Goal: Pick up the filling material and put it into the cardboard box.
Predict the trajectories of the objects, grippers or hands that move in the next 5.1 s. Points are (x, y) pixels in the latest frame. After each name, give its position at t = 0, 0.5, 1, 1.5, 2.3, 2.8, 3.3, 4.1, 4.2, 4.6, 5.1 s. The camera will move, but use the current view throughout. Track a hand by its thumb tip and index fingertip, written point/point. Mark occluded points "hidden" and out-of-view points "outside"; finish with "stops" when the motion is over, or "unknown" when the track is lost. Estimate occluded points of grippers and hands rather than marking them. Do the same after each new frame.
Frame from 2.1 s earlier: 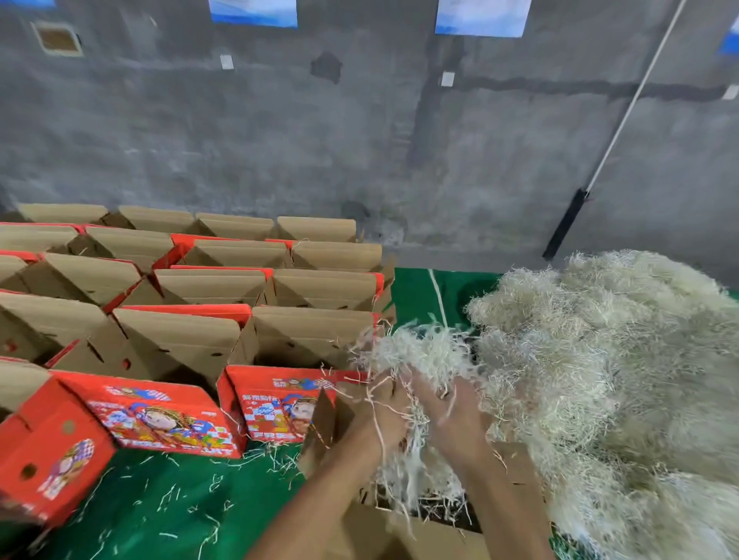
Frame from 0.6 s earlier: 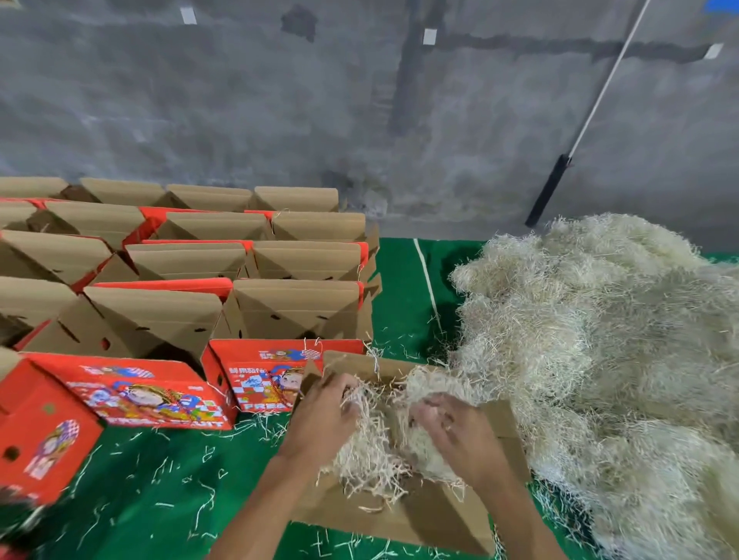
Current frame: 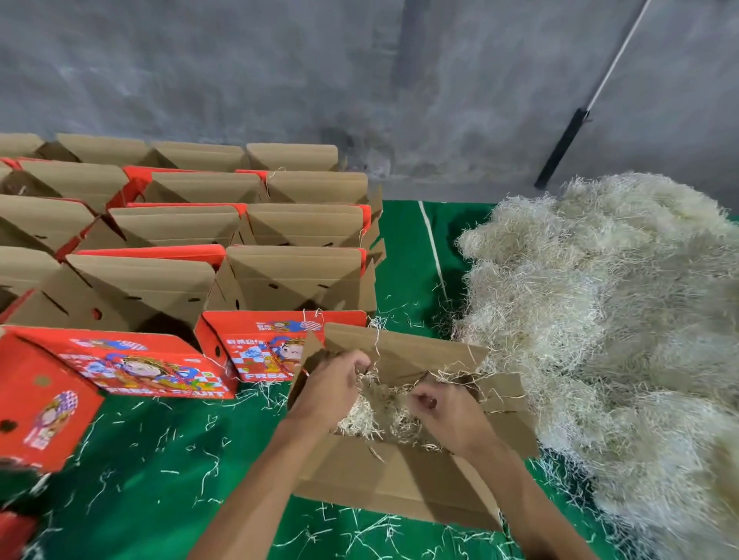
bunch of shredded paper filling: (390, 410) (411, 406) (391, 414) (395, 415) (394, 419) (399, 415) (395, 419) (396, 414) (393, 411) (386, 415) (395, 418)
left hand: (350, 380)/(368, 369) (367, 406)/(389, 385) (353, 395)/(365, 383) (336, 408)/(345, 407) (352, 429)/(355, 400) (371, 435)/(374, 423) (349, 417)/(352, 408) (377, 428)/(370, 429) (369, 439)/(362, 438) (368, 396)/(367, 408) (361, 430)/(354, 441)
right hand: (410, 398)/(411, 407) (368, 424)/(364, 419) (416, 408)/(405, 385) (446, 418)/(440, 413) (400, 452)/(416, 426) (422, 434)/(424, 427) (437, 418)/(429, 407) (409, 415)/(411, 428) (403, 436)/(402, 428) (398, 402)/(391, 403) (403, 445)/(412, 447)

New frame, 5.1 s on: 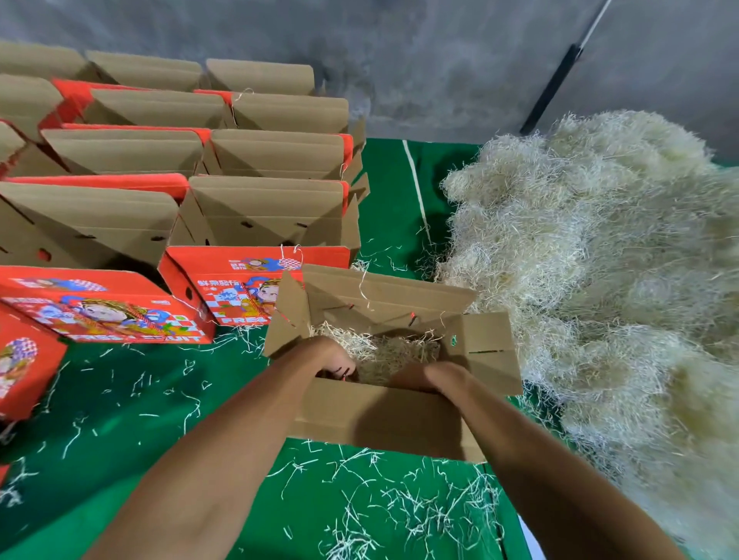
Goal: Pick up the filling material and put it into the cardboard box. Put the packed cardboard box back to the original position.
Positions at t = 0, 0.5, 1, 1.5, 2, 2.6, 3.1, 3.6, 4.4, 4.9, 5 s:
red printed cardboard fruit box: (387, 369) (387, 369) (393, 360) (356, 382) (146, 492) outside outside outside outside stops
bunch of shredded paper filling: (379, 356) (390, 360) (387, 362) (373, 387) (191, 497) outside outside outside outside stops
red printed cardboard fruit box: (25, 361) (25, 361) (25, 361) (25, 361) (25, 361) (25, 361) (25, 361) (25, 361) outside outside outside
left hand: (345, 367)/(338, 378) (385, 332)/(370, 347) (433, 450)/(432, 383) (380, 444)/(407, 421) outside outside outside outside outside outside outside
right hand: (387, 380)/(395, 382) (427, 320)/(420, 327) (477, 353)/(491, 340) (462, 342)/(449, 344) (260, 453)/(248, 461) (26, 537)/(36, 527) outside outside outside (11, 347)/(15, 356) (64, 346)/(65, 359)

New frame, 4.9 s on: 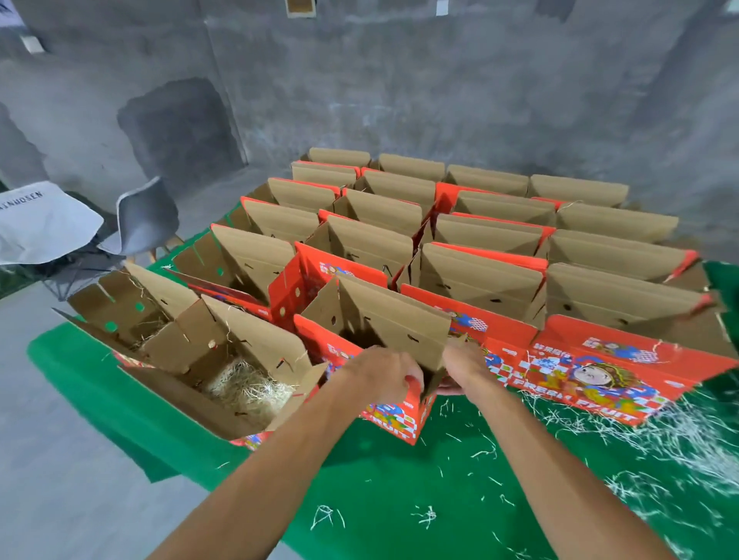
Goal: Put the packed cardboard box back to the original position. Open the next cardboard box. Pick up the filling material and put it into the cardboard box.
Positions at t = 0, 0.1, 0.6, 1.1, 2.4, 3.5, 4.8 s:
red printed cardboard fruit box: (375, 352) (393, 361) (564, 433) (691, 458) (663, 472) (688, 483) (688, 483)
left hand: (406, 382)/(423, 385) (442, 396)/(457, 400) (722, 530)/(731, 538) outside outside outside outside
right hand: (444, 354)/(440, 360) (474, 365)/(470, 374) (726, 474)/(732, 488) outside outside outside outside

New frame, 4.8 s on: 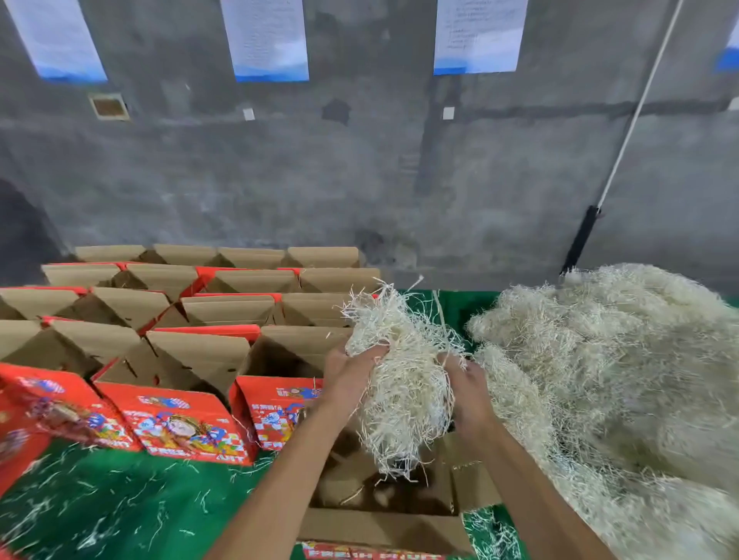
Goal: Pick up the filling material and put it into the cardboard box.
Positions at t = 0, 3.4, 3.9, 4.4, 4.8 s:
bunch of shredded paper filling: (401, 375) (386, 422) (377, 427) (368, 432) (375, 439)
left hand: (388, 347)/(370, 345) (289, 389)/(300, 391) unknown

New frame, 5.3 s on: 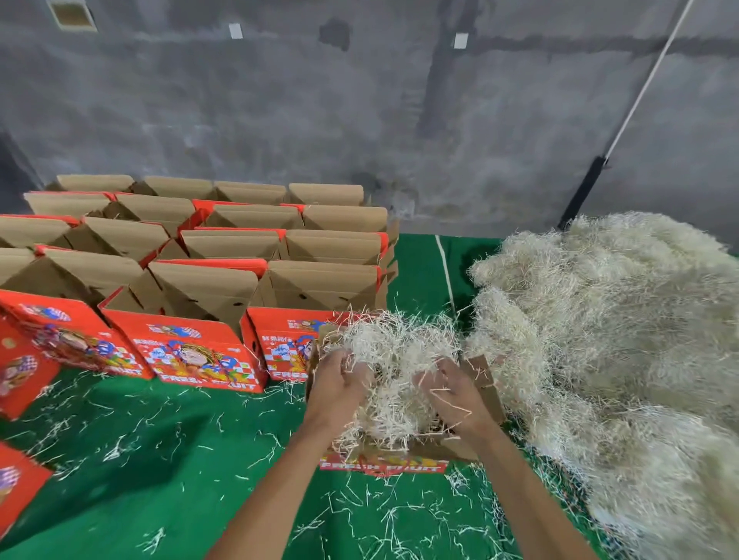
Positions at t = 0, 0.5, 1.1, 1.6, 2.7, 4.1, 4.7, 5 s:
bunch of shredded paper filling: (390, 379) (386, 381) (384, 397) (384, 416) (384, 410) (380, 407) (386, 409) (389, 409)
left hand: (365, 363)/(347, 346) (359, 418)/(379, 385) (361, 408)/(366, 413) (351, 445)/(347, 436) (349, 419)/(353, 417) (372, 390)/(381, 390) (359, 396)/(365, 387) (352, 394)/(358, 387)
right hand: (418, 374)/(423, 371) (404, 412)/(403, 387) (414, 415)/(415, 408) (387, 450)/(389, 448) (412, 394)/(401, 390) (387, 413)/(387, 411) (403, 419)/(398, 415) (434, 429)/(421, 412)

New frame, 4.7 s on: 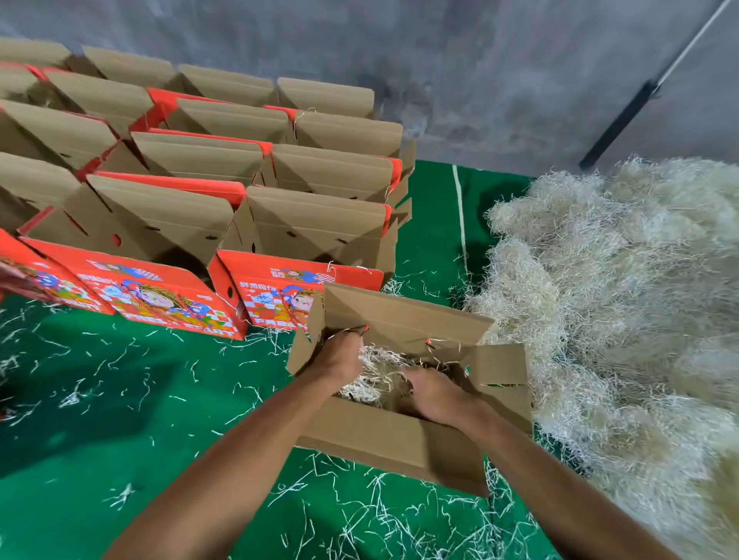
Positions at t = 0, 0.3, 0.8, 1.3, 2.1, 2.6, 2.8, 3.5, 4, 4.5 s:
bunch of shredded paper filling: (383, 376) (386, 375) (381, 372) (385, 383) (383, 385) (381, 377) (380, 377) (401, 386) (377, 378) (384, 364)
left hand: (353, 360)/(361, 348) (345, 357)/(353, 348) (370, 379)/(374, 372) (349, 395)/(360, 380) (340, 397)/(359, 380) (344, 391)/(340, 379) (347, 383)/(349, 384) (339, 373)/(342, 357) (321, 362)/(330, 345) (371, 387)/(369, 395)
right hand: (402, 391)/(396, 383) (435, 401)/(421, 378) (399, 382)/(390, 374) (418, 403)/(412, 392) (397, 412)/(408, 403) (390, 380)/(398, 373) (399, 397)/(405, 374) (376, 393)/(359, 364) (425, 379)/(409, 347) (409, 390)/(388, 372)

